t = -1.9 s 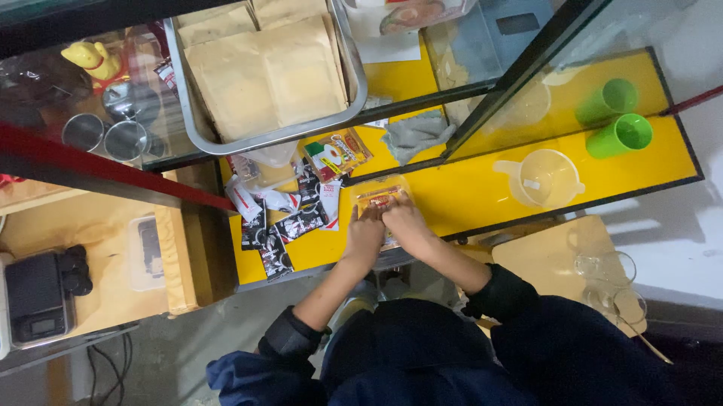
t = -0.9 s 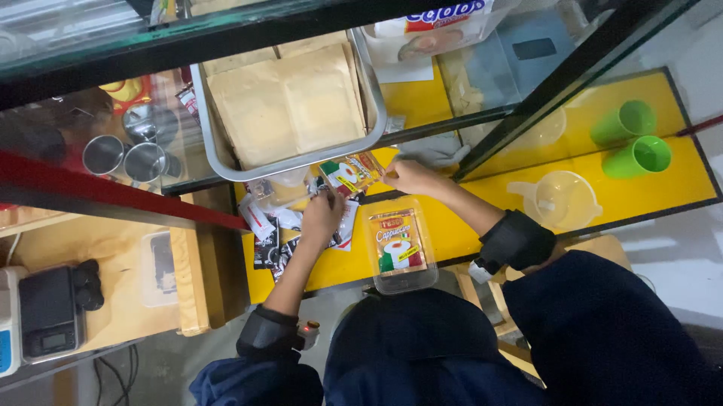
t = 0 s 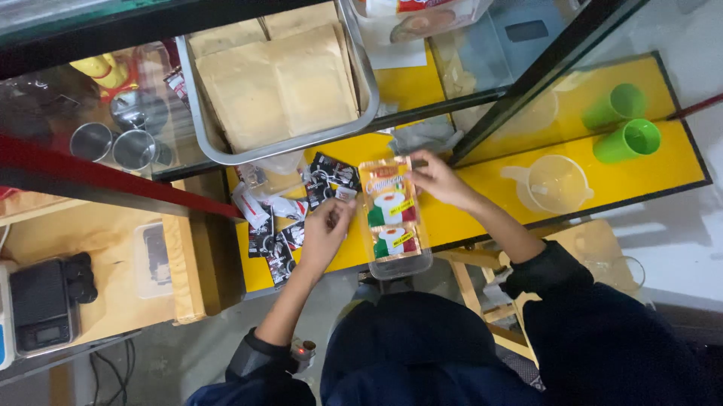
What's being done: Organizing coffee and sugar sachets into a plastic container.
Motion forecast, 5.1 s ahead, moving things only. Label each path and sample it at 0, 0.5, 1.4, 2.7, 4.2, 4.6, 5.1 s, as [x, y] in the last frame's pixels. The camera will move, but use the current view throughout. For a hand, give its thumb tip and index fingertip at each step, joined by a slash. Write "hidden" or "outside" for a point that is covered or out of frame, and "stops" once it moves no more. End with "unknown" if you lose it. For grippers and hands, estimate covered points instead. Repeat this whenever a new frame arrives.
orange cappuccino sachet: [390, 193] [388, 221] [389, 220] [390, 224] hidden hidden hidden
Good Day coffee sachet: [380, 117] [380, 117] [380, 117] [380, 121] [389, 226] [390, 227] [393, 230]
left hand: [354, 210]/[353, 212] [371, 231]/[367, 216] [380, 227]/[384, 221] [365, 145]/[364, 139] [381, 237]/[383, 225] [381, 237]/[383, 232] [382, 235]/[385, 231]
right hand: [409, 173]/[406, 160] [396, 218]/[396, 186] [397, 224]/[392, 215] [386, 126]/[396, 104] [395, 233]/[386, 219] [393, 226]/[395, 225] [396, 233]/[394, 224]

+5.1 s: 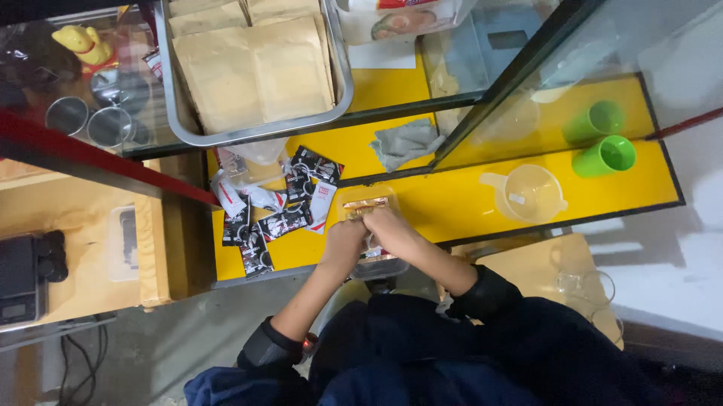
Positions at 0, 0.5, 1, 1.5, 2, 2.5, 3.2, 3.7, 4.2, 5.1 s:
Good Day coffee sachet: [372, 235] [368, 231] [350, 231] stops
clear plastic lid: hidden hidden hidden [290, 160] [271, 168] [271, 176] [272, 191] [273, 196] [295, 196] [375, 178]
empty clear plastic container: hidden hidden hidden [266, 163] [257, 170] [260, 179] [227, 198] [184, 197] stops
grey cleaning cloth: [406, 143] [406, 143] [406, 143] [406, 143] [406, 143] [406, 143] [406, 143] [406, 143] [406, 143] [315, 214]
left hand: [361, 239]/[364, 235] [359, 244]/[366, 234] [313, 222]/[316, 204] [288, 179]/[281, 162] [267, 182]/[236, 155] [259, 205]/[255, 181] [222, 234]/[222, 219] [204, 218]/[171, 191] [285, 228]/[282, 197] [336, 235]/[331, 208]
right hand: [375, 238]/[374, 229] [362, 230]/[365, 230] [361, 221]/[355, 204] [311, 140]/[306, 148] [315, 139]/[309, 147] [283, 164]/[280, 168] [273, 197]/[281, 200] [279, 200]/[279, 203] [314, 189]/[310, 196] [318, 228]/[299, 208]

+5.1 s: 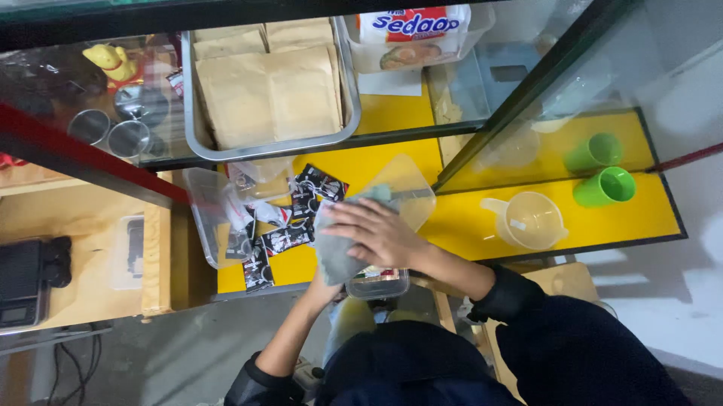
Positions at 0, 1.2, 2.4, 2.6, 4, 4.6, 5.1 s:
clear plastic lid: [395, 203] [360, 251] [360, 277] [356, 266] [363, 263] [362, 265] [371, 259]
grey cleaning cloth: [345, 239] [376, 203] [334, 232] [350, 201] [357, 224] [372, 208] [371, 218]
left hand: [357, 258]/[352, 232] [351, 264]/[357, 250] [349, 260]/[353, 249] [349, 258]/[351, 232] [347, 260]/[355, 249] [354, 262]/[357, 249] [357, 263]/[364, 246]
right hand: [347, 253]/[327, 233] [371, 193]/[379, 200] [315, 240]/[332, 232] [349, 190]/[355, 192] [361, 211]/[374, 217] [381, 190]/[387, 202] [383, 200]/[385, 208]

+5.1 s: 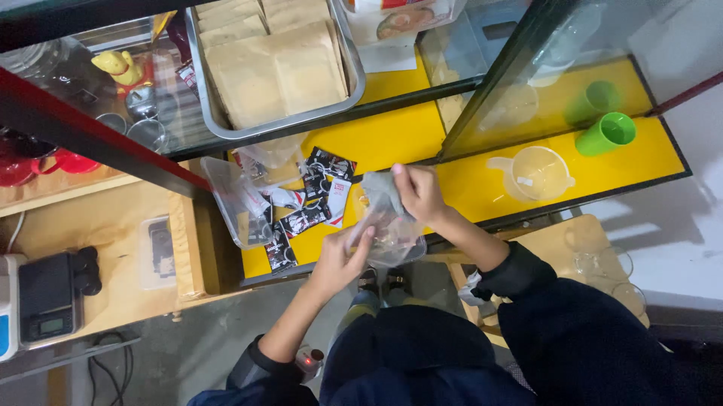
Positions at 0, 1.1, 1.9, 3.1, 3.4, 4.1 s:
clear plastic lid: [386, 231] [360, 219] [342, 180] [385, 225] [386, 225] [383, 237]
grey cleaning cloth: [382, 194] [383, 164] [389, 130] [402, 139] stops
left hand: [373, 236]/[378, 220] [343, 220]/[350, 201] [319, 201]/[322, 182] [362, 242]/[353, 231] [365, 239]/[345, 208] [374, 277]/[373, 223]
right hand: [393, 174]/[394, 182] [374, 214]/[358, 196] [394, 145]/[396, 123] [394, 195]/[395, 179] [394, 209]/[398, 176] [401, 265]/[381, 216]

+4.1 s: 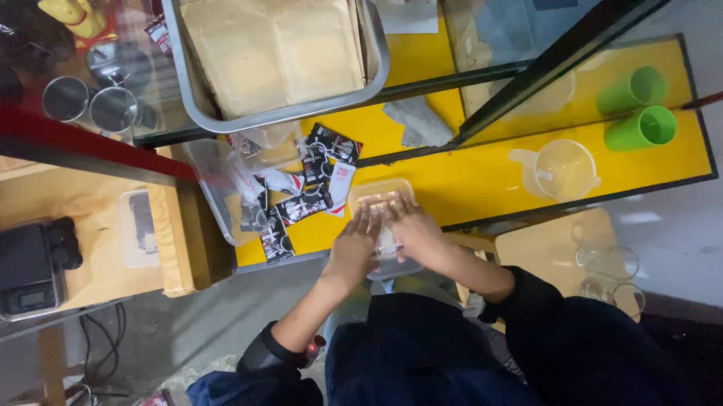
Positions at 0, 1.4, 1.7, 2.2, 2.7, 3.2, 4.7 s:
clear plastic container: [386, 230] [386, 218] [380, 203] [375, 201] [377, 203] [381, 206] hidden
Good Day coffee sachet: [386, 230] [386, 230] [386, 230] [383, 220] [380, 211] [378, 202] hidden
clear plastic lid: [386, 227] [387, 217] [381, 202] [376, 204] [378, 203] [381, 203] hidden
left hand: [375, 268]/[377, 212] [369, 248]/[375, 198] [375, 245]/[366, 178] [370, 216]/[377, 183] [368, 233]/[376, 177] [358, 231]/[335, 197] unknown
right hand: [403, 256]/[386, 204] [397, 246]/[388, 208] [405, 235]/[384, 176] [386, 223]/[390, 220] [396, 226]/[390, 203] [408, 199]/[412, 179] outside

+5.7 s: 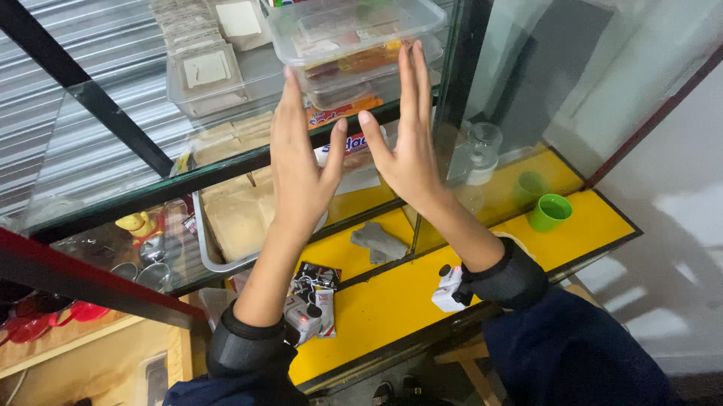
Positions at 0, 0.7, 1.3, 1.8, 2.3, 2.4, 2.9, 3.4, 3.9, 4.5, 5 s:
empty clear plastic container: [258, 295] [258, 295] [258, 295] [258, 295] [257, 295] [260, 298] [314, 311] [351, 312] [353, 313] [316, 276] [328, 294]
left hand: [342, 123]/[288, 71] [343, 142]/[285, 87] [262, 270]/[260, 259] [270, 331]/[256, 315] [270, 332]/[235, 322] [263, 329]/[232, 321] [306, 345]/[286, 325] [332, 340]/[321, 321] [328, 334]/[323, 336] [288, 281]/[280, 273] [297, 308]/[289, 297]
right hand: [363, 114]/[404, 58] [357, 138]/[398, 72] [319, 276]/[307, 262] [291, 315]/[277, 298] [283, 302]/[276, 295] [283, 300]/[279, 293] [352, 330]/[354, 325] [383, 333]/[379, 326] [380, 311]/[383, 309] [335, 263]/[336, 255] [354, 286]/[348, 245]

